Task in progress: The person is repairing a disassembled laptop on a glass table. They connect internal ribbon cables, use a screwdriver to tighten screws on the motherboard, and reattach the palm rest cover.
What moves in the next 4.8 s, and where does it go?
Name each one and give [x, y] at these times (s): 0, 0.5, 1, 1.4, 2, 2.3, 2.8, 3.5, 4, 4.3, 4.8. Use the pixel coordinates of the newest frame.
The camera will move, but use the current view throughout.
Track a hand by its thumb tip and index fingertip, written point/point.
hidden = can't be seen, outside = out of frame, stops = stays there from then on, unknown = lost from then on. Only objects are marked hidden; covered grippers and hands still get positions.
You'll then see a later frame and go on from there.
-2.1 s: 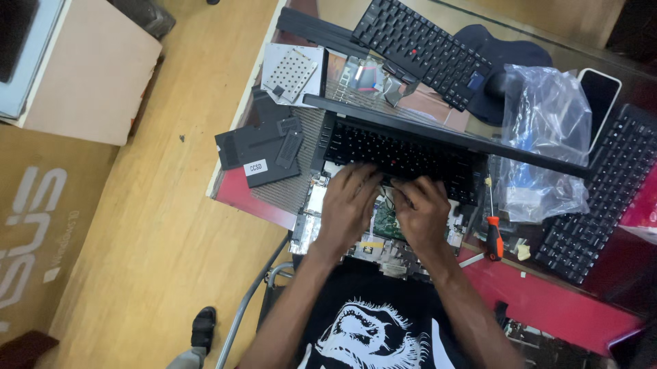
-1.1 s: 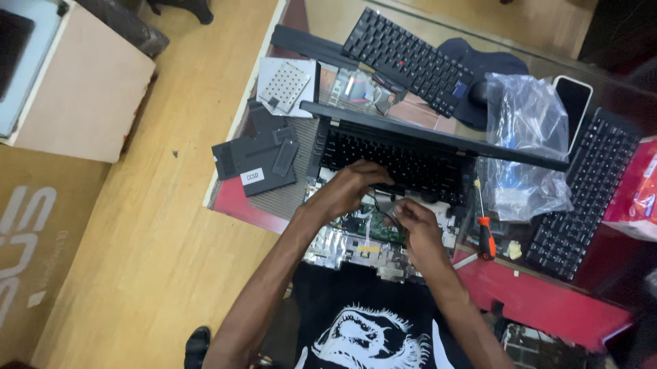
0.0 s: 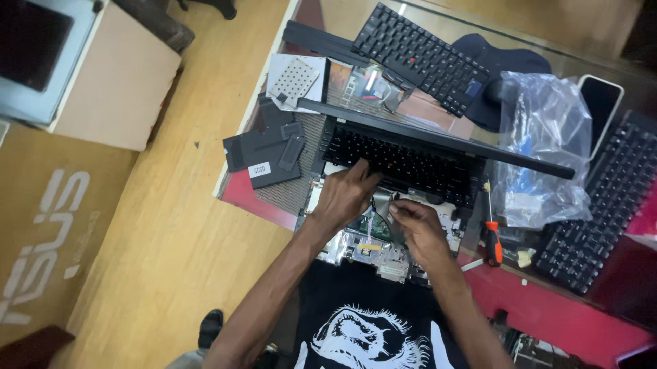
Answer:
gray flat ribbon cable: [387, 210] [393, 214] [382, 205] [377, 213] [380, 208] [381, 208] [382, 207] [383, 206] [383, 199] stops
left hand: [373, 184]/[378, 182] [370, 189]/[384, 174] [365, 196]/[381, 180] [366, 221]/[379, 182] [366, 217]/[381, 180] [366, 209]/[383, 177] [373, 193]/[383, 181] [373, 188]/[386, 178] [375, 182]/[384, 181] [374, 179]/[383, 176] [381, 183]/[385, 178]
right hand: [389, 207]/[386, 203] [397, 201]/[391, 211] [393, 207]/[391, 214] [384, 206]/[396, 209] [396, 216]/[398, 209] [390, 211]/[387, 207] [386, 210]/[388, 212] [395, 196]/[393, 194] [394, 193]/[390, 190] [391, 189]/[388, 188] [395, 197]/[388, 197]

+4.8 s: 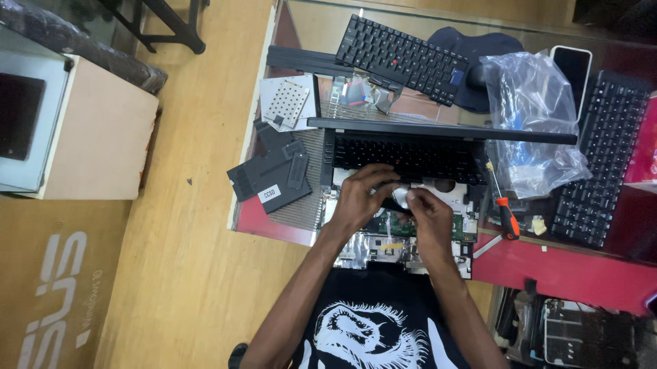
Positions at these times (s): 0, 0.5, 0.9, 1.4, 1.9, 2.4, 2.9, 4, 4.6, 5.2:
gray flat ribbon cable: [399, 199] [404, 201] [404, 199] [403, 205] [405, 200] [404, 199] [402, 202] [395, 206] [390, 208] [379, 214]
left hand: [397, 183]/[400, 177] [398, 180]/[399, 179] [397, 178]/[398, 176] [393, 182]/[397, 174] [395, 192]/[405, 176] [396, 187]/[404, 176] [402, 191]/[405, 177] [377, 199]/[398, 183] [370, 196]/[394, 185] [364, 221]/[364, 200]
right hand: [411, 194]/[404, 195] [411, 208]/[412, 200] [421, 221]/[412, 199] [415, 226]/[406, 200] [420, 213]/[422, 203] [409, 219]/[414, 200] [396, 211]/[400, 200] [382, 213]/[386, 207] [396, 203]/[394, 198] [391, 209]/[393, 201]

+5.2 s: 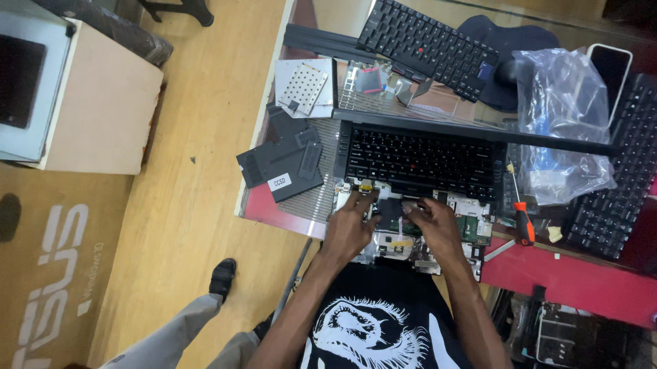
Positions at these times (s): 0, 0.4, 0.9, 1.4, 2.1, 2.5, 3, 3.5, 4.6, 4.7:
right hand: [405, 208]/[408, 199] [389, 218]/[405, 207] [396, 217]/[409, 211] [395, 214]/[406, 206] [397, 213]/[409, 203] [394, 215]/[408, 205] [395, 213]/[406, 204] [397, 213]/[404, 206] [397, 217]/[407, 222] [397, 216]/[406, 221]

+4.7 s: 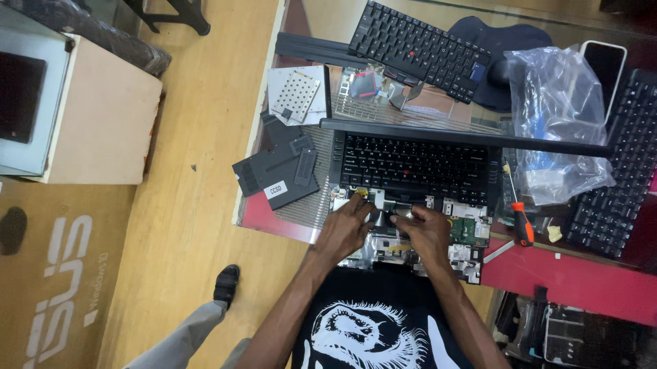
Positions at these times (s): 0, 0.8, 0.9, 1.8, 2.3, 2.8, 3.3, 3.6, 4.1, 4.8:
left hand: [371, 227]/[373, 212] [366, 229]/[370, 210] [366, 229]/[370, 210] [360, 219]/[365, 205] [364, 225]/[370, 212] [370, 220]/[370, 207] [349, 179]/[354, 186] [349, 174]/[352, 183] [350, 183]/[352, 191] [350, 183]/[351, 189]
right hand: [394, 221]/[403, 225] [392, 217]/[398, 220] [395, 220]/[401, 223] [389, 220]/[401, 210] [390, 219]/[397, 213] [392, 213]/[403, 210] [407, 206]/[402, 205] [430, 208]/[426, 212] [409, 217]/[412, 219] [418, 212]/[417, 212]

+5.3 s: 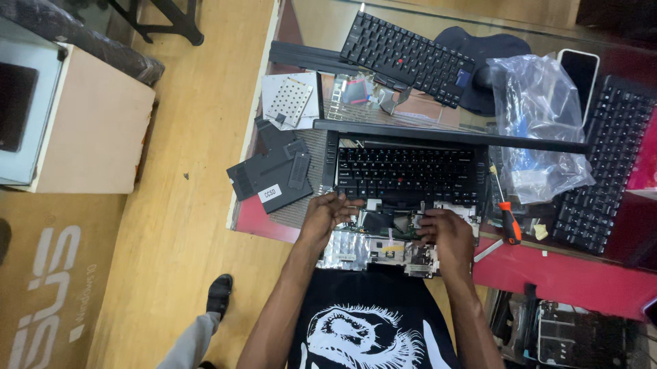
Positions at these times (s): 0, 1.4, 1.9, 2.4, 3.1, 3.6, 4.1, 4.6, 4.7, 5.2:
left hand: [345, 194]/[348, 200] [347, 203]/[349, 210] [391, 221]/[381, 219] [376, 199]/[378, 206] [380, 199]/[382, 203] [376, 208]/[380, 203] [387, 209]/[389, 207] [387, 204]/[390, 206] [388, 203]/[387, 205] [388, 209]/[387, 210]
right hand: [438, 213]/[426, 211] [464, 191]/[463, 199] [465, 190]/[467, 203] [461, 197]/[469, 200] [406, 210]/[408, 207] [408, 210]/[406, 208] [402, 209]/[405, 212] [403, 209]/[406, 214] [406, 210]/[404, 209] [407, 203]/[404, 201]

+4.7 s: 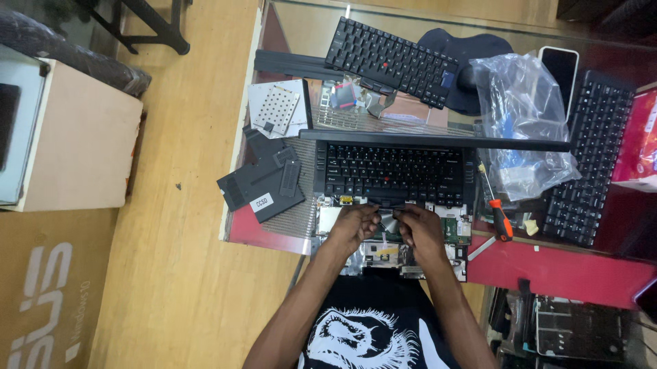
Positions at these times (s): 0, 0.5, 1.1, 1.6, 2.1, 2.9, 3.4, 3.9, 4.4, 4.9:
left hand: [379, 206]/[379, 209] [378, 212]/[379, 213] [377, 208]/[377, 214] [350, 209]/[358, 206] [332, 196]/[325, 181] [329, 197]/[330, 185] [334, 200]/[341, 191] [327, 198]/[337, 191] [333, 200]/[339, 185] [371, 215]/[385, 201]
right hand: [397, 213]/[394, 212] [398, 205]/[395, 204] [402, 203]/[408, 214] [460, 208]/[467, 195] [454, 204]/[462, 194] [455, 205]/[457, 201] [457, 209]/[448, 203] [448, 222]/[444, 203] [442, 204]/[442, 200] [402, 220]/[401, 218]

